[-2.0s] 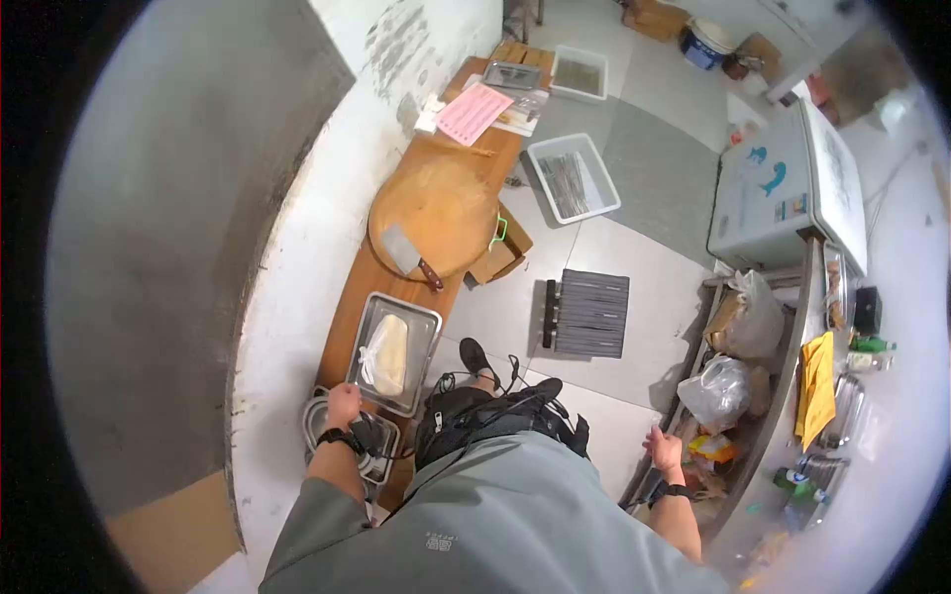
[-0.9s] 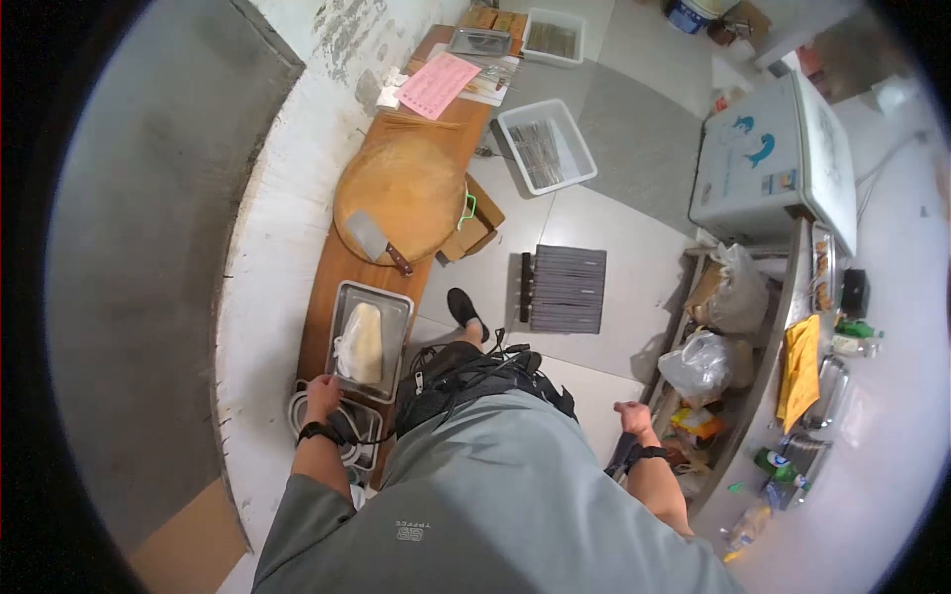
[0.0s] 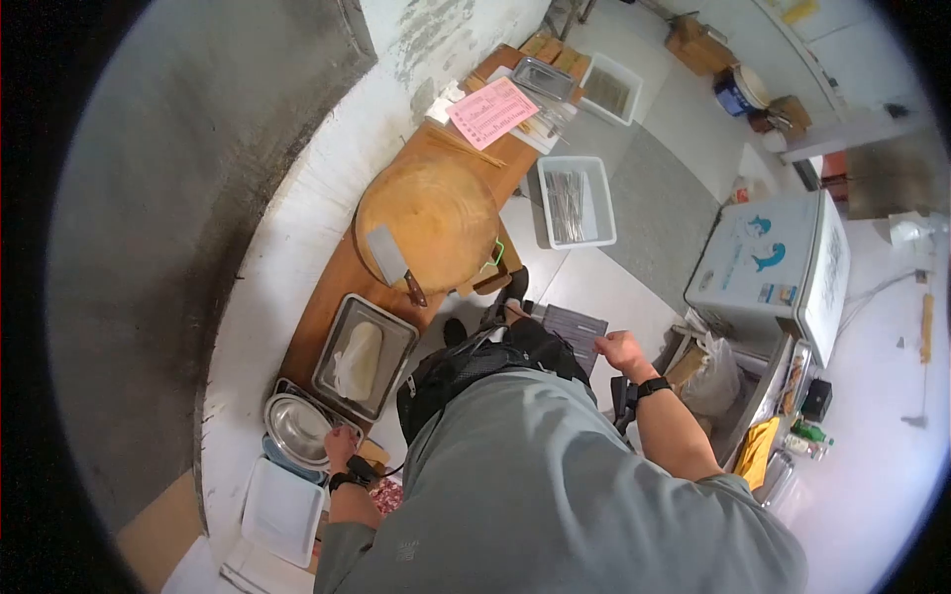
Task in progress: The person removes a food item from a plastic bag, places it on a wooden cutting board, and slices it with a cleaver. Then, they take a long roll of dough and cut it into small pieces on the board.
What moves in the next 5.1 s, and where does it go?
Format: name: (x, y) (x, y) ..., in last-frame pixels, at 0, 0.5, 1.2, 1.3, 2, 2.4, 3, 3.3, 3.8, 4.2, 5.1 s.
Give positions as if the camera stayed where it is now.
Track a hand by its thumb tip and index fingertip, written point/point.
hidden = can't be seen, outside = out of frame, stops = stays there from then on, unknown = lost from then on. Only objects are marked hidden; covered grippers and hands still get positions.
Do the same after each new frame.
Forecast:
left hand: (345, 425)/(352, 431) (342, 393)/(343, 394) (366, 427)/(369, 429) (367, 431)/(370, 432) (390, 455)/(390, 459) (463, 500)/(458, 508) (424, 432)/(418, 440) (423, 417)/(416, 423) (429, 357)/(422, 358) (429, 321)/(423, 321) (411, 307)/(395, 308)
right hand: (597, 339)/(600, 349) (624, 287)/(627, 295) (595, 263)/(601, 266) (589, 267)/(595, 270) (578, 270)/(586, 265) (584, 194)/(591, 192) (552, 253)/(548, 255) (533, 348)/(528, 347) (560, 301)/(562, 304) (556, 246)/(547, 242) (557, 243)/(546, 231)

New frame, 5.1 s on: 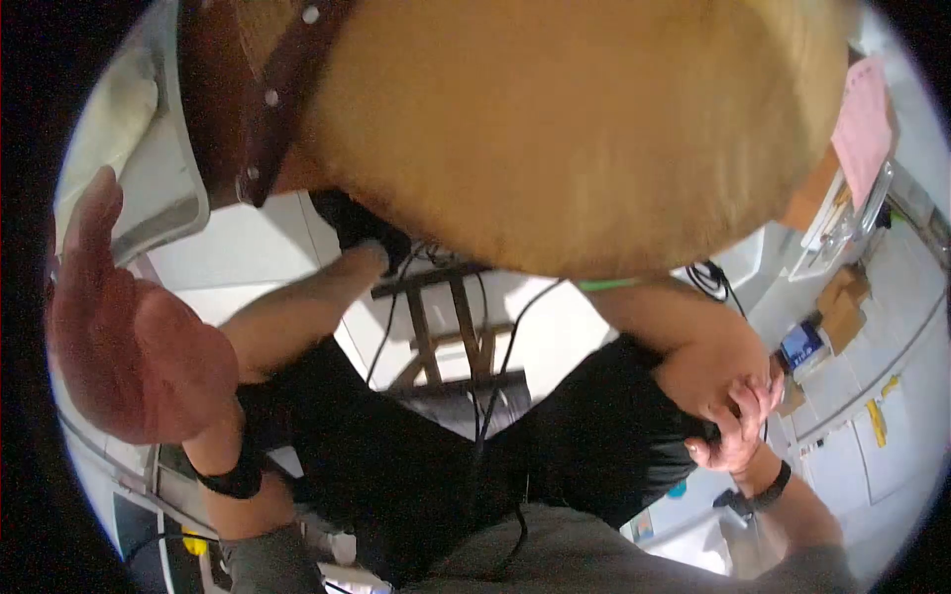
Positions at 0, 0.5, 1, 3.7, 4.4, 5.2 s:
right hand: (687, 447)/(710, 407) (653, 450)/(689, 448) (882, 429)/(892, 393) unknown

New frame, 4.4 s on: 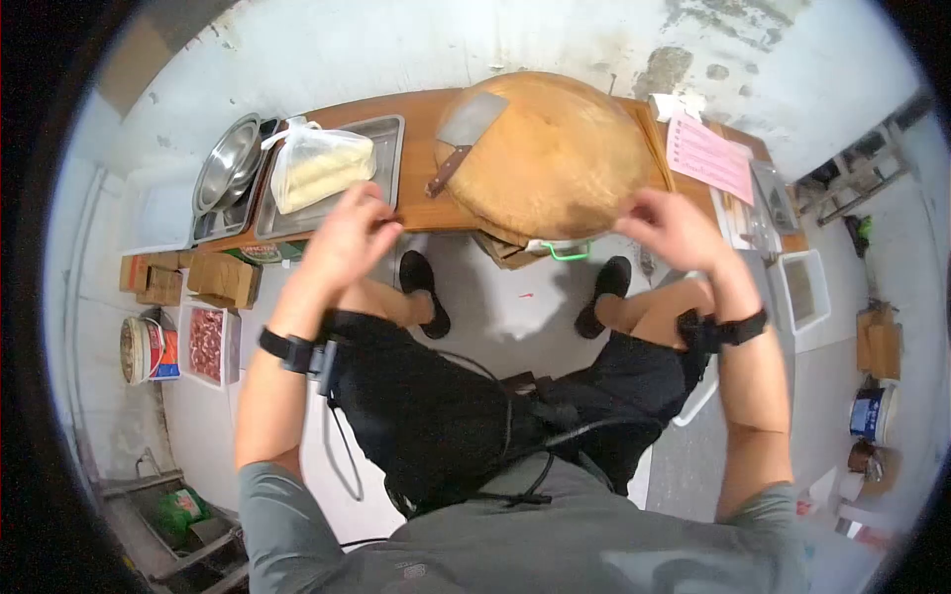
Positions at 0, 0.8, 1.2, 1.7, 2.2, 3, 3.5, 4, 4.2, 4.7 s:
left hand: (392, 229)/(384, 218) (384, 161)/(378, 164) (291, 150)/(285, 158) (307, 149)/(301, 153) (311, 191)/(304, 196) (316, 193)/(311, 193) (315, 186)/(306, 188) (315, 188)/(310, 184) (316, 187)/(313, 182) (316, 176)/(312, 172)
right hand: (623, 226)/(627, 220) (573, 230)/(579, 227) (565, 211)/(573, 210) (541, 222)/(549, 214) (536, 230)/(542, 218) stops

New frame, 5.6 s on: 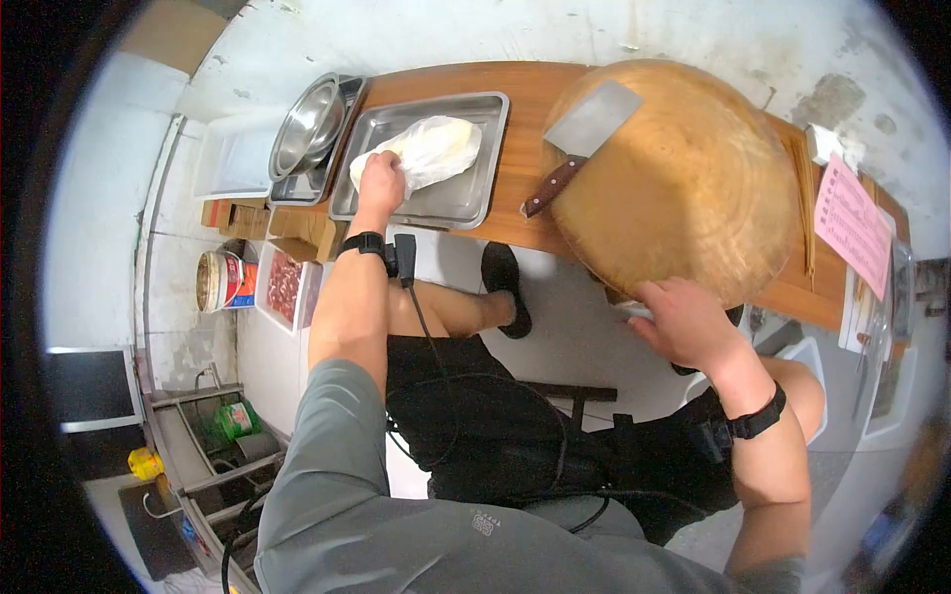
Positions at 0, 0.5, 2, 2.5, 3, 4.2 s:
left hand: (394, 166)/(396, 161) (402, 175)/(401, 173) (382, 169)/(378, 164) (388, 182)/(388, 178) (396, 186)/(390, 189) (357, 167)/(362, 165)

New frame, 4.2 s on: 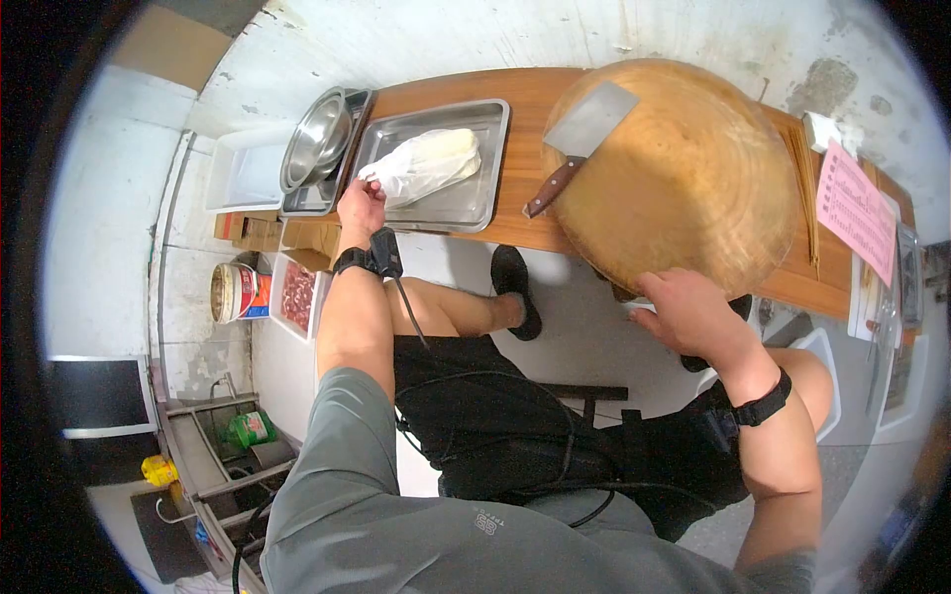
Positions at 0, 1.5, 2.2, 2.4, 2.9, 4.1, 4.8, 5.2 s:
left hand: (365, 177)/(370, 175) (328, 193)/(348, 184) (365, 191)/(366, 193) (372, 200)/(343, 189) (403, 196)/(394, 198) (371, 158)/(380, 161) (414, 183)/(407, 180) (405, 181)/(393, 182)

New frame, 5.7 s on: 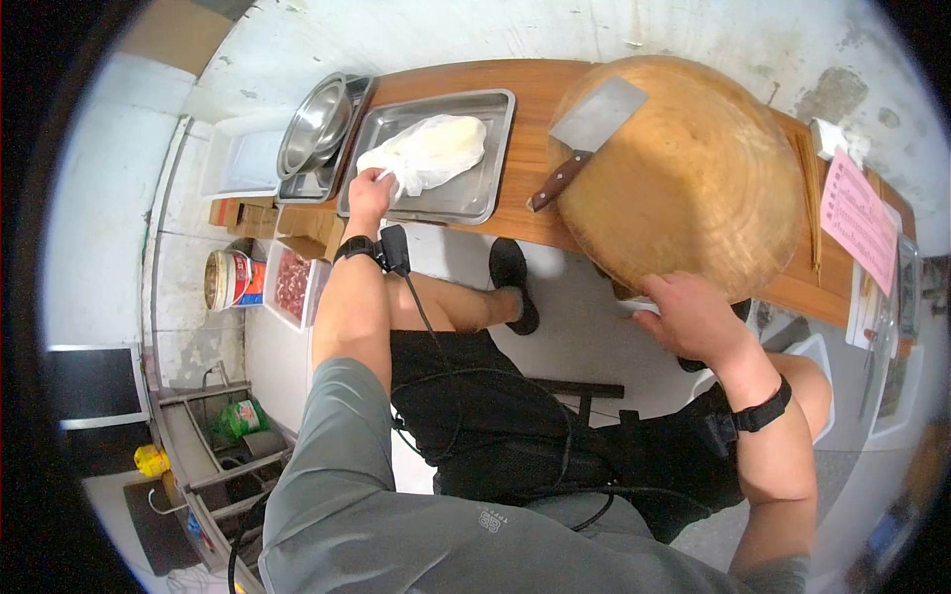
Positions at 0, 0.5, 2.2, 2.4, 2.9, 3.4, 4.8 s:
white translucent plastic bag of dough rolls: (426, 153) (427, 148) (404, 172) (406, 170) (423, 159) (439, 149) (427, 133)
left hand: (390, 179)/(384, 177) (363, 160)/(381, 151) (331, 253)/(330, 254) (318, 223)/(309, 229) (414, 196)/(391, 195) (463, 160)/(463, 155) (520, 81)/(518, 89)

